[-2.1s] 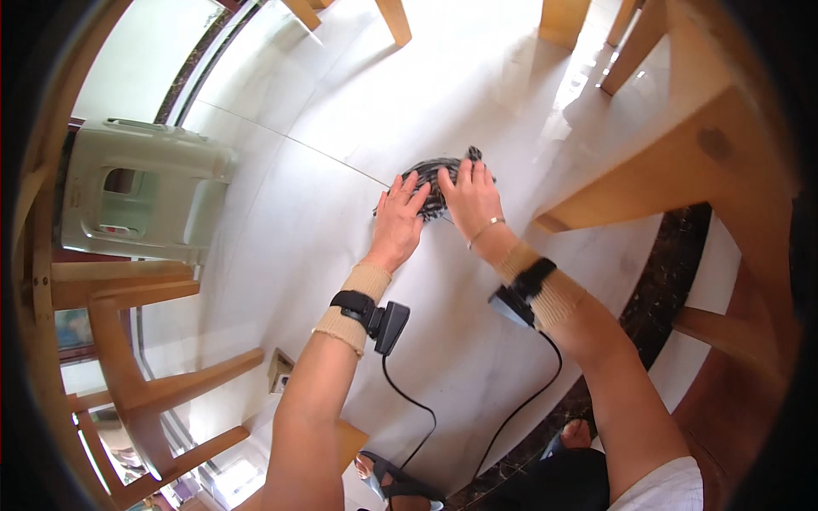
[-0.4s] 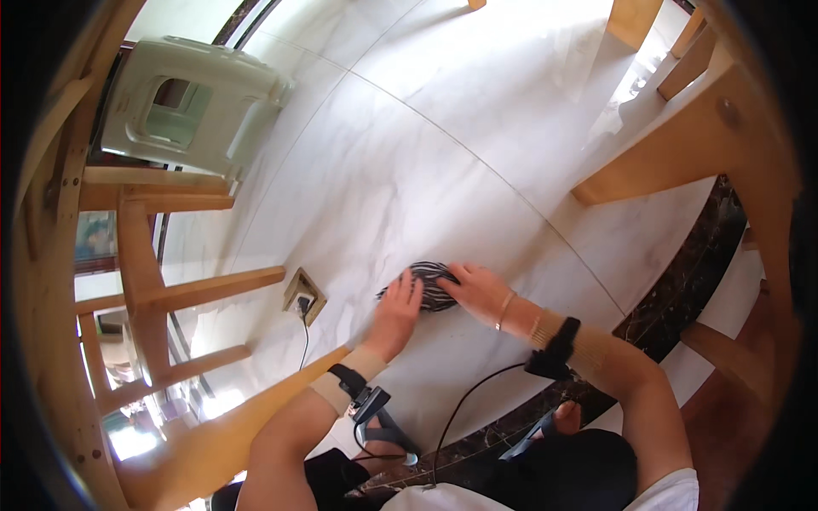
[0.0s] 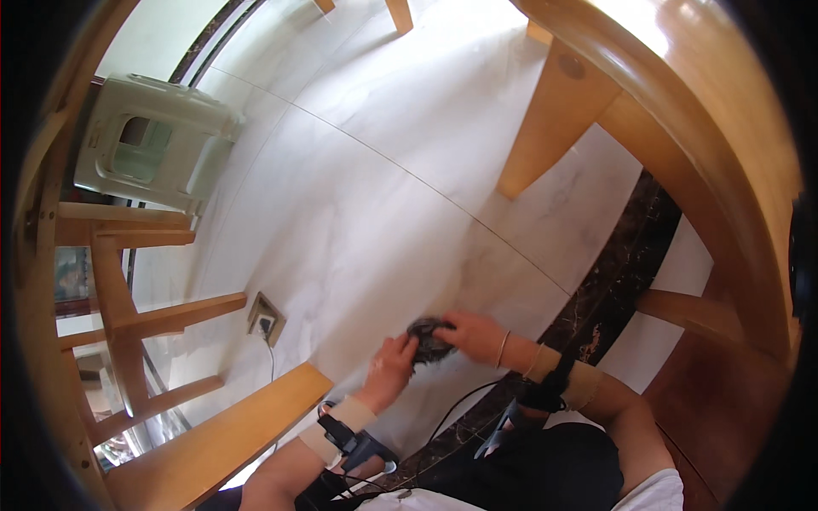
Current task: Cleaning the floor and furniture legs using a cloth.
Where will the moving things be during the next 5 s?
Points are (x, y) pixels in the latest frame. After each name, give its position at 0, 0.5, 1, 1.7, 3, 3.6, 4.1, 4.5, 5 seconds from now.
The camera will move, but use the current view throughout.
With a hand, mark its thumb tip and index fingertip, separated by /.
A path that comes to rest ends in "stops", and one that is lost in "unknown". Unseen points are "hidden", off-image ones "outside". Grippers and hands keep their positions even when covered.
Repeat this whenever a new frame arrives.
black-and-white striped cloth: (429, 340) (493, 239) (470, 241) (453, 234) (431, 337) (492, 240) (471, 290) (482, 218) (434, 242)
left hand: (407, 359)/(416, 332) (467, 252)/(481, 236) (436, 252)/(453, 238) (427, 235)/(442, 223) (406, 356)/(418, 332) (462, 250)/(480, 236) (426, 293)/(451, 273) (450, 240)/(468, 213) (403, 245)/(426, 228)
right hand: (453, 336)/(441, 329) (521, 260)/(510, 238) (493, 258)/(481, 242) (473, 258)/(465, 243) (456, 329)/(443, 327) (518, 242)/(507, 232) (507, 291)/(496, 276) (506, 232)/(497, 214) (466, 256)/(450, 238)

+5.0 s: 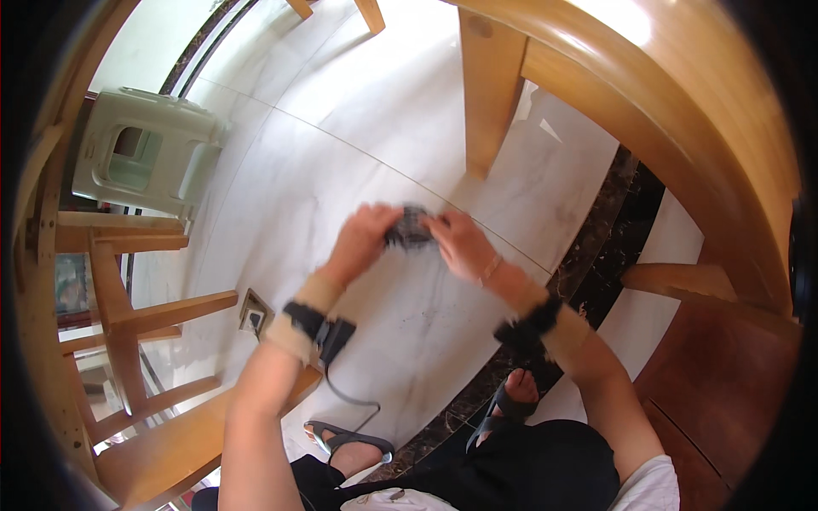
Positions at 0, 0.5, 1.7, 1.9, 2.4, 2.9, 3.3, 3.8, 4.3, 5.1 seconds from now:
black-and-white striped cloth: (410, 227) (417, 223) (385, 140) (367, 150) (390, 315) (381, 179) (424, 280) (366, 263) (350, 201) (395, 295)
left hand: (380, 233)/(401, 214) (403, 236)/(417, 214) (369, 148)/(380, 136) (349, 164)/(360, 145) (375, 342)/(377, 321) (360, 198)/(371, 178) (405, 295)/(415, 276) (372, 295)/(370, 269) (339, 212)/(346, 198) (383, 313)/(384, 299)
right hand: (443, 240)/(425, 223) (456, 233)/(441, 222) (424, 143)/(416, 133) (397, 145)/(394, 137) (416, 301)/(401, 295) (423, 171)/(398, 162) (470, 279)/(451, 265) (431, 263)/(402, 240) (390, 201)/(368, 189) (416, 271)/(398, 273)

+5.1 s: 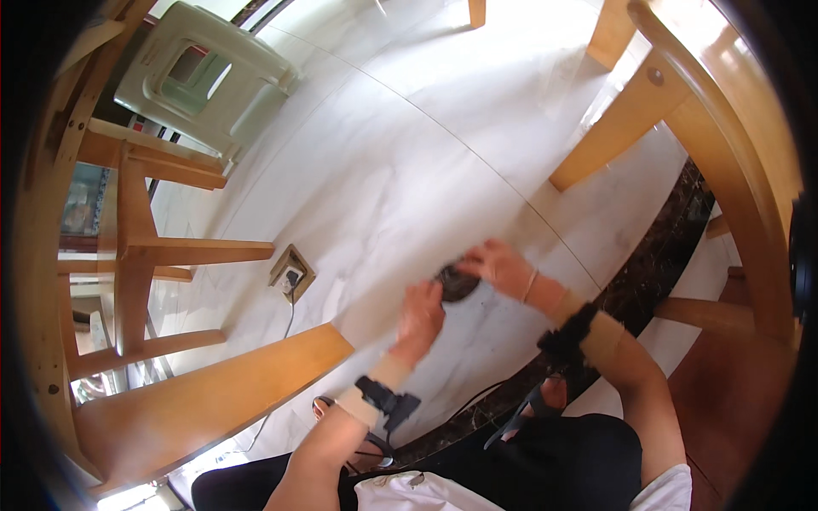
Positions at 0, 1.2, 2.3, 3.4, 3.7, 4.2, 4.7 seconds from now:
black-and-white striped cloth: (456, 281) (457, 234) (371, 233) stops
left hand: (432, 299)/(436, 284) (422, 251)/(426, 237) (512, 176)/(498, 149) (463, 306)/(442, 269) (448, 311)/(433, 276) (455, 316)/(444, 282) (451, 316)/(447, 284)
right hand: (474, 263)/(457, 261) (561, 248)/(554, 234) (761, 239)/(788, 196) (576, 300)/(568, 293) (564, 283)/(559, 273) (569, 244)/(557, 237) (532, 229)/(516, 227)

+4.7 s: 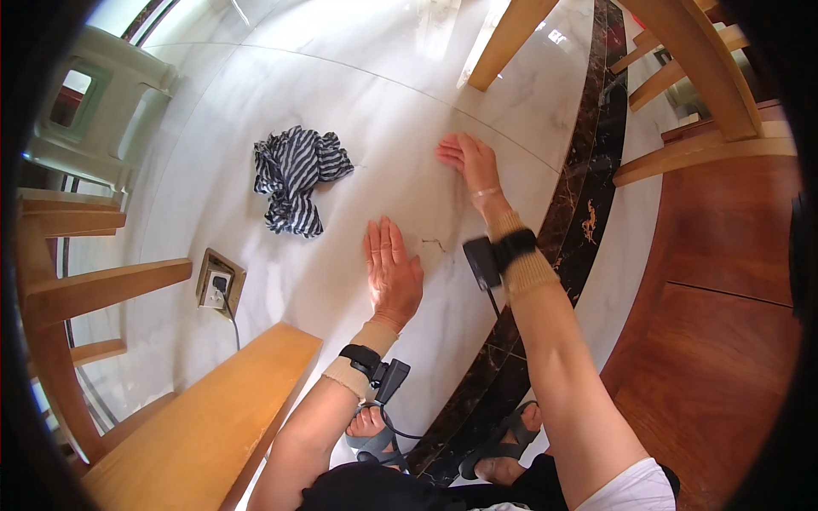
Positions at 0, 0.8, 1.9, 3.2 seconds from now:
left hand: (410, 260)/(392, 224) (427, 270)/(384, 226) (423, 335)/(387, 289) (397, 299)/(397, 314)
right hand: (462, 138)/(444, 143) (487, 200)/(475, 196) (529, 243)/(517, 235) (470, 302)/(461, 324)

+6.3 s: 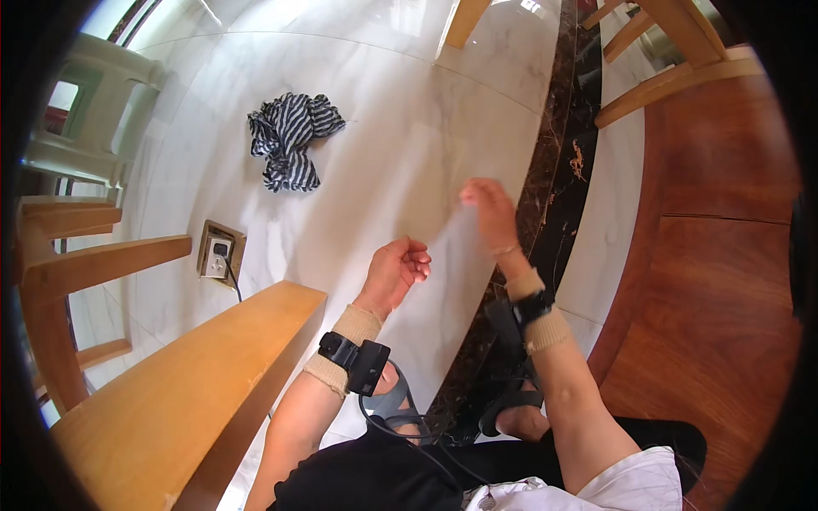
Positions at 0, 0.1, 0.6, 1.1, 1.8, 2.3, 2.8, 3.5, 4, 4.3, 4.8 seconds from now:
left hand: (407, 238)/(422, 247) (409, 241)/(424, 252) (405, 244)/(421, 255) (407, 248)/(422, 260) (404, 253)/(419, 263) (421, 246)/(434, 255) (407, 246)/(408, 269) (421, 250)/(425, 273) (413, 249)/(433, 260) (417, 252)/(436, 268) (402, 259)/(422, 274)
right hand: (472, 192)/(468, 191) (496, 162)/(491, 161) (453, 149)/(444, 154) (421, 174)/(415, 182) (463, 190)/(456, 191) (460, 215)/(450, 213) (449, 240)/(464, 220) (436, 175)/(455, 162) (418, 271)/(428, 266) (447, 217)/(446, 198) (459, 230)/(452, 206)

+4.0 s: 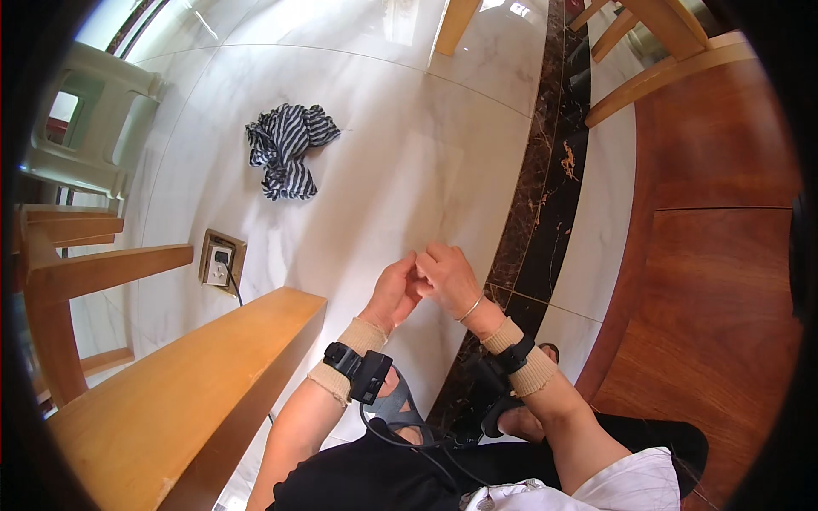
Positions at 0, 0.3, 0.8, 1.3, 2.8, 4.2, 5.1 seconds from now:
black-and-white striped cloth: (289, 148) (289, 148) (289, 148) (289, 148) (515, 144) (416, 257) (426, 367)
left hand: (408, 253)/(428, 263) (412, 256)/(431, 272) (398, 264)/(418, 277) (398, 266)/(417, 280) (372, 246)/(390, 258) (356, 281)/(370, 297) (356, 286)/(369, 305)
right hand: (413, 274)/(423, 270) (440, 221)/(438, 203) (452, 234)/(445, 211) (414, 222)/(416, 186) (501, 159)/(505, 130) (441, 288)/(427, 279) (415, 380)/(394, 373)

